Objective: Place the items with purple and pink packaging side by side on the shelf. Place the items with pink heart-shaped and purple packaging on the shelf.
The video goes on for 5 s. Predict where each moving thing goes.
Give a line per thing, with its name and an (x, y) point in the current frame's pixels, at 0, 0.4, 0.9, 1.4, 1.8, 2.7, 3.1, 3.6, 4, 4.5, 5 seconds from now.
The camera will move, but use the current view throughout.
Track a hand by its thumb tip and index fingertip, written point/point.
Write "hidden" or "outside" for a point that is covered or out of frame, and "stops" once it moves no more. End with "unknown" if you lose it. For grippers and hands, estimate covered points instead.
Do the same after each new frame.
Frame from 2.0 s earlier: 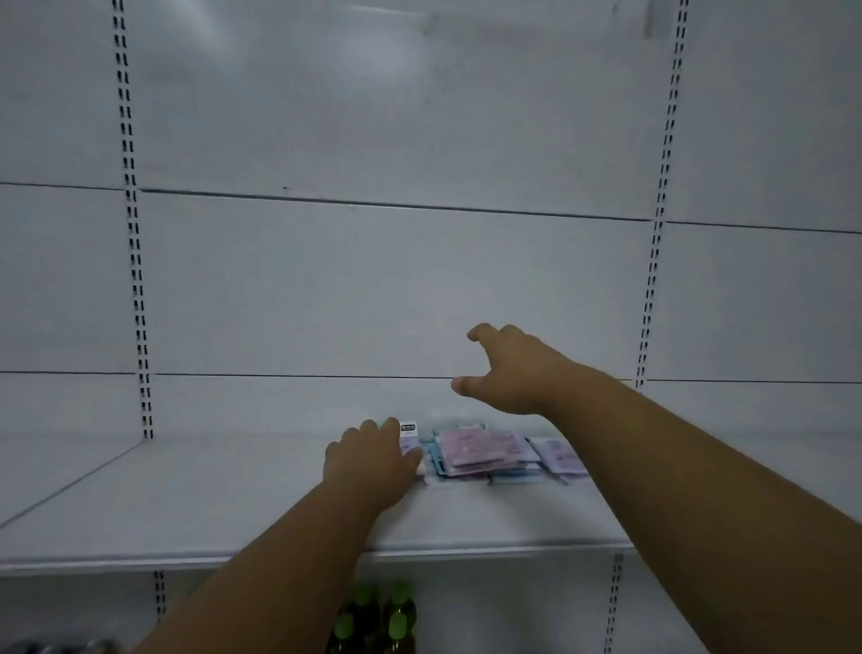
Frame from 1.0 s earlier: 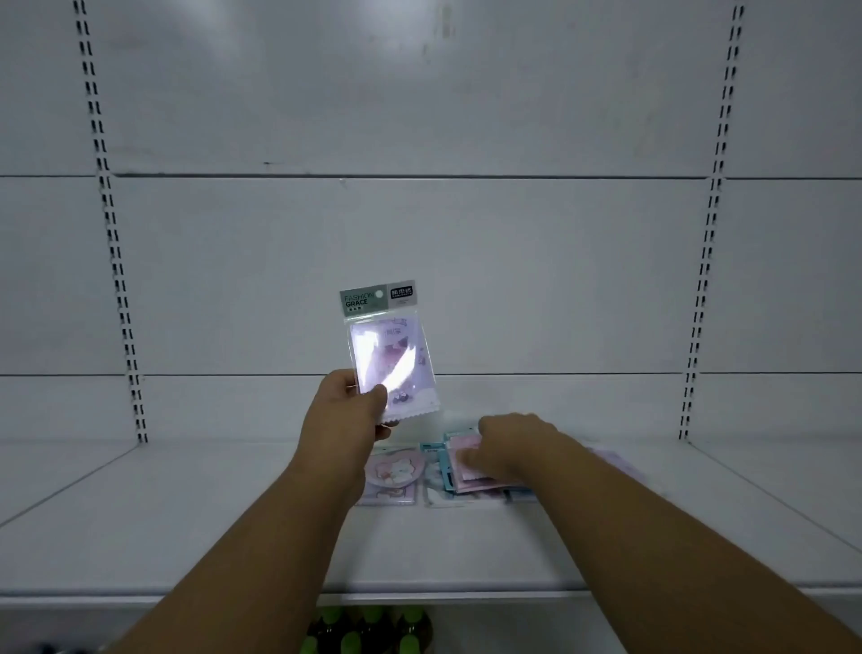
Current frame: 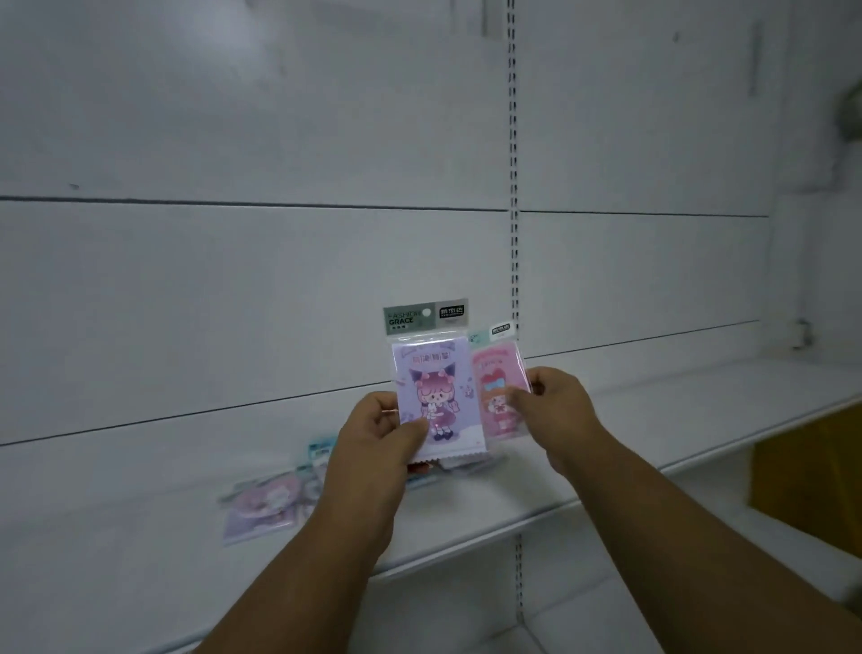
purple cartoon girl packet with green header: (435, 384) (622, 360) (589, 360) (598, 375) (628, 393) (610, 419) stops
pink cartoon packet with green header: (497, 386) (694, 366) (640, 396) (654, 415) (669, 427) hidden hidden hidden hidden hidden hidden
pink heart-shaped bear notepad packet: (268, 496) (268, 496) (268, 496) (268, 496) (268, 496) (268, 496) (268, 496) (268, 496) (287, 482) (328, 415) (370, 427)
purple cartoon packet with green header: (462, 447) (462, 447) (462, 447) (462, 447) (462, 447) (462, 447) (462, 447) hidden hidden hidden (437, 442)
left hand: (420, 422)/(420, 409) (622, 396)/(621, 385) (590, 385)/(590, 377) (607, 395)/(606, 389) (643, 399)/(640, 405) (612, 411)/(601, 411) (511, 429)/(493, 431) (312, 472)/(287, 476) (303, 479)/(247, 481) (331, 409)/(284, 380) (367, 422)/(331, 389)
right hand: (508, 390)/(507, 393) (683, 374)/(683, 374) (638, 393)/(640, 398) (632, 411)/(650, 403) (622, 352)/(628, 363) (583, 377)/(581, 368) (502, 377)/(494, 357) (363, 419)/(369, 394) (357, 426)/(364, 406) (411, 433)/(412, 430) (455, 454)/(455, 440)

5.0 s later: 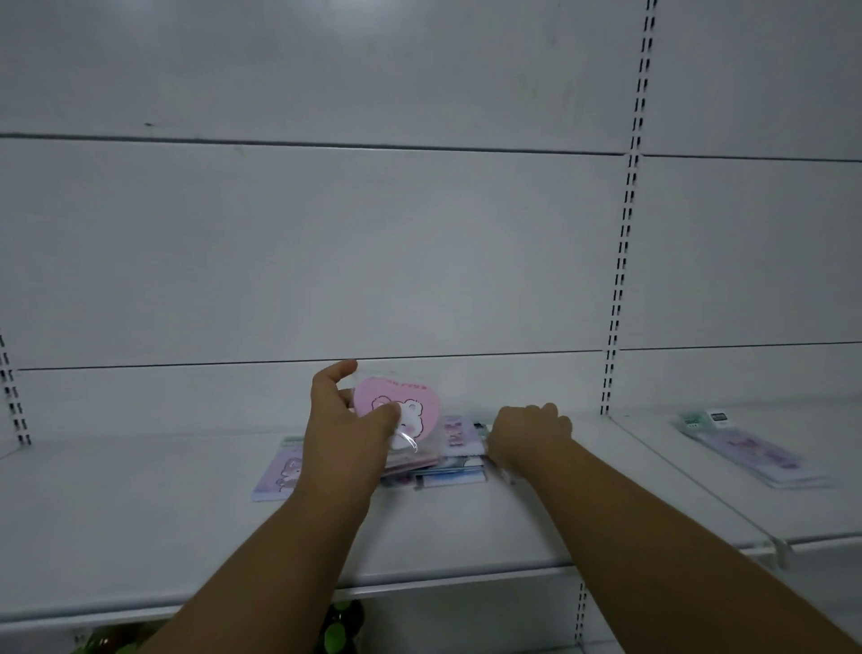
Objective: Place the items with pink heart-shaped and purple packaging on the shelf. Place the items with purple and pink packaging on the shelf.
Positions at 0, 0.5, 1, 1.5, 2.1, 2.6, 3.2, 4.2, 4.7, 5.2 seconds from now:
pink heart-shaped bear notepad packet: (397, 409) (418, 419) (536, 413) (696, 403) (783, 415) outside outside stops
purple cartoon packet with green header: (488, 434) (508, 404) (627, 346) (750, 407) (738, 450) stops
purple rabbit packet with green header: (280, 472) (280, 472) (280, 472) (280, 472) (280, 472) (280, 472) (280, 472) (280, 472) (280, 472) (300, 417)
left hand: (392, 403)/(358, 359) (413, 415)/(379, 370) (537, 409)/(502, 382) (692, 402)/(665, 377) (781, 414)/(751, 388) outside/(856, 407) outside/(851, 410) (445, 497)/(411, 480) (321, 449)/(290, 444) (301, 438)/(268, 416)
right hand: (507, 452)/(511, 435) (525, 397)/(527, 383) (665, 340)/(650, 326) (781, 393)/(781, 397) (798, 365)/(793, 395) outside outside/(860, 354) (482, 409)/(476, 369) (369, 373)/(379, 352) (367, 417)/(390, 401)

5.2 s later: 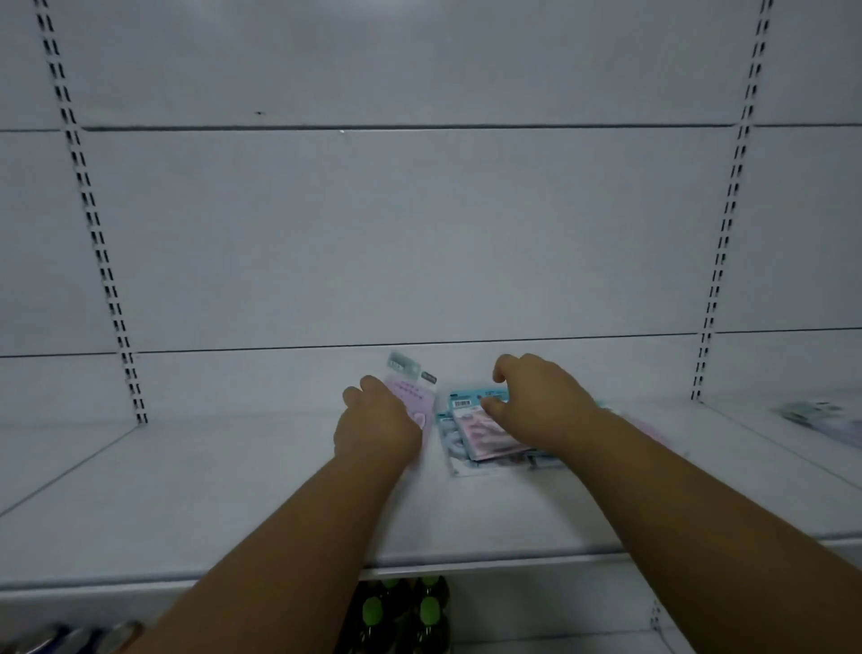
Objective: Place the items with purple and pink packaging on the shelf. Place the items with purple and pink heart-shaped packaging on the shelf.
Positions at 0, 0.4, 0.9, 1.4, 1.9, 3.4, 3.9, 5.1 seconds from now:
purple rabbit packet with green header: (411, 398) (388, 364) (495, 381) outside outside outside stops
pink packet with teal barcode header: (485, 430) (483, 422) (570, 360) outside outside outside outside hidden
left hand: (414, 418)/(379, 397) (379, 368)/(372, 357) (480, 382)/(473, 366) outside outside outside outside (757, 513)/(702, 498)
right hand: (485, 398)/(501, 382) (478, 431)/(506, 411) (596, 368)/(591, 365) outside outside outside outside (788, 378)/(749, 338)

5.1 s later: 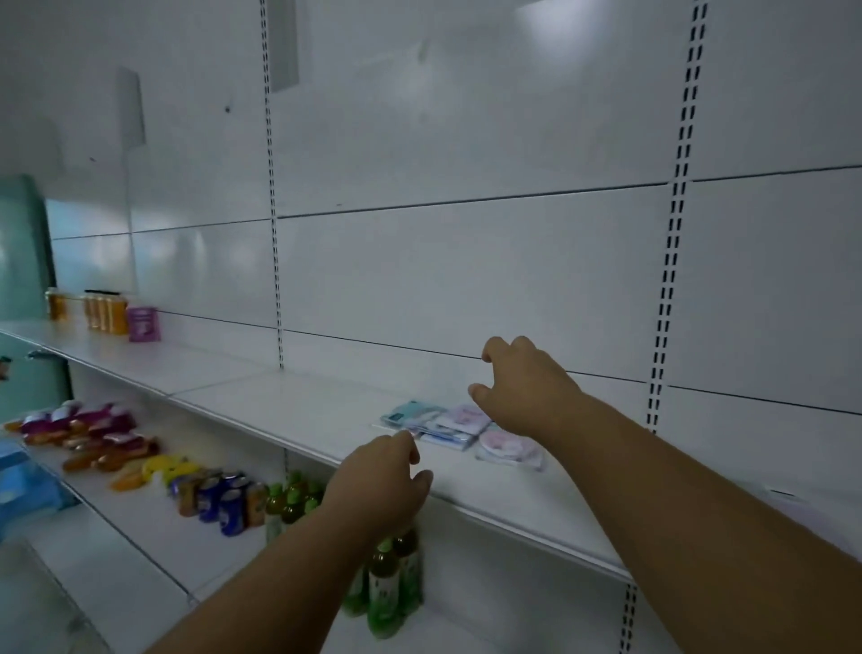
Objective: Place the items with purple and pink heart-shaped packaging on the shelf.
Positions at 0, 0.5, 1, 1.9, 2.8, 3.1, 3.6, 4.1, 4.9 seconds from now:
purple cartoon girl packet without header: (463, 418) (463, 418) (472, 416) (427, 352) (720, 453) (773, 471) (792, 530) (796, 530) (802, 530)
pink heart-shaped bear notepad packet: (509, 444) (509, 444) (509, 444) (506, 428) outside outside outside outside outside
left hand: (435, 465)/(420, 450) (409, 400)/(394, 398) (472, 414)/(450, 406) (417, 348)/(411, 343) (694, 449)/(687, 411) (765, 469)/(744, 438) (813, 531)/(736, 502) outside outside
right hand: (471, 381)/(487, 356) (424, 352)/(441, 336) (467, 370)/(485, 364) (508, 415)/(524, 402) outside outside outside outside outside

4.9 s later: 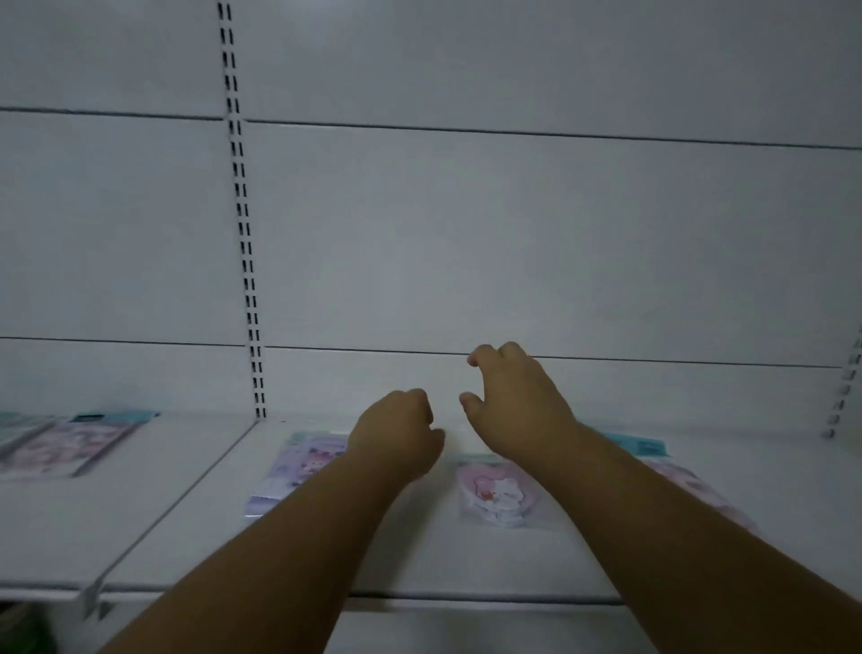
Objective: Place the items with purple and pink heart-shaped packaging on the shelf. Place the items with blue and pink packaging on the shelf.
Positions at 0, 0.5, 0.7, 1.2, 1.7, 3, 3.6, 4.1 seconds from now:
blue unicorn packet with teal header: outside outside outside outside outside outside outside (257, 569)
pink unicorn packet with teal header: (70, 445) (70, 445) (70, 445) (70, 445) (70, 445) outside outside (149, 583)
left hand: (438, 424)/(425, 413) (27, 482)/(20, 465) outside outside outside outside outside (297, 459)/(282, 467)
right hand: (458, 390)/(470, 357) (13, 392)/(69, 342) outside outside outside (41, 387)/(59, 381) outside (515, 564)/(602, 530)

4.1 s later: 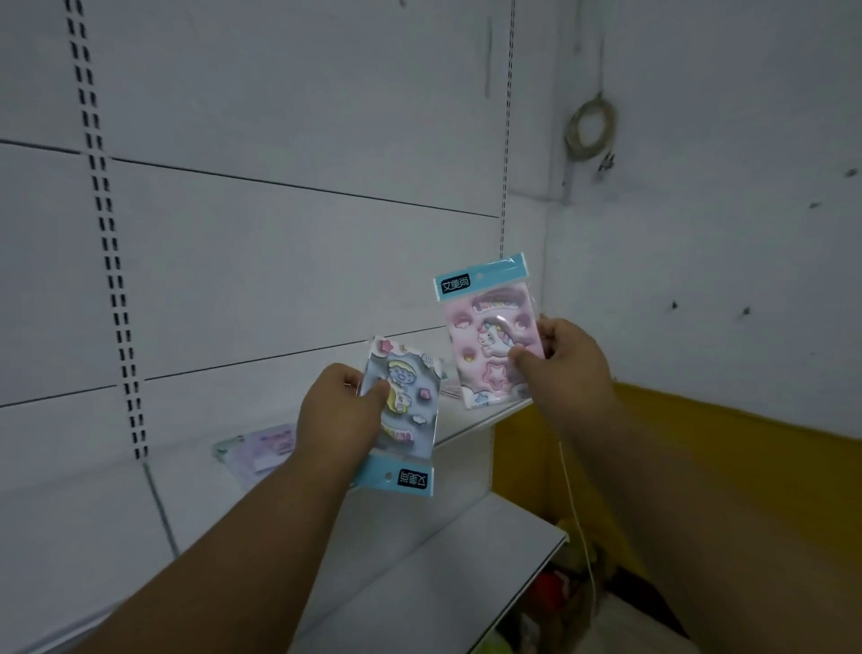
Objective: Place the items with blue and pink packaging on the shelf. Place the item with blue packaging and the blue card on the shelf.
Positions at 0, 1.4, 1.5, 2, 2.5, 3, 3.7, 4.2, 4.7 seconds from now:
blue unicorn packet with teal header: (400, 415) (472, 349) (477, 351) (491, 350) (474, 344) (473, 371) (495, 364) hidden hidden
pink unicorn packet with teal header: (490, 333) (500, 360) (514, 363) (514, 363) (514, 363) (514, 363) hidden hidden hidden
left hand: (380, 379)/(368, 388) (437, 336)/(433, 344) (444, 337)/(438, 344) (466, 337)/(446, 338) (434, 349)/(428, 353) (432, 372)/(420, 372) (361, 403)/(337, 403) outside outside
right hand: (510, 336)/(518, 328) (470, 373)/(481, 369) (466, 350)/(476, 358) (469, 325)/(466, 327) (488, 352)/(487, 353) (480, 381)/(487, 371) (353, 334)/(342, 306) outside outside

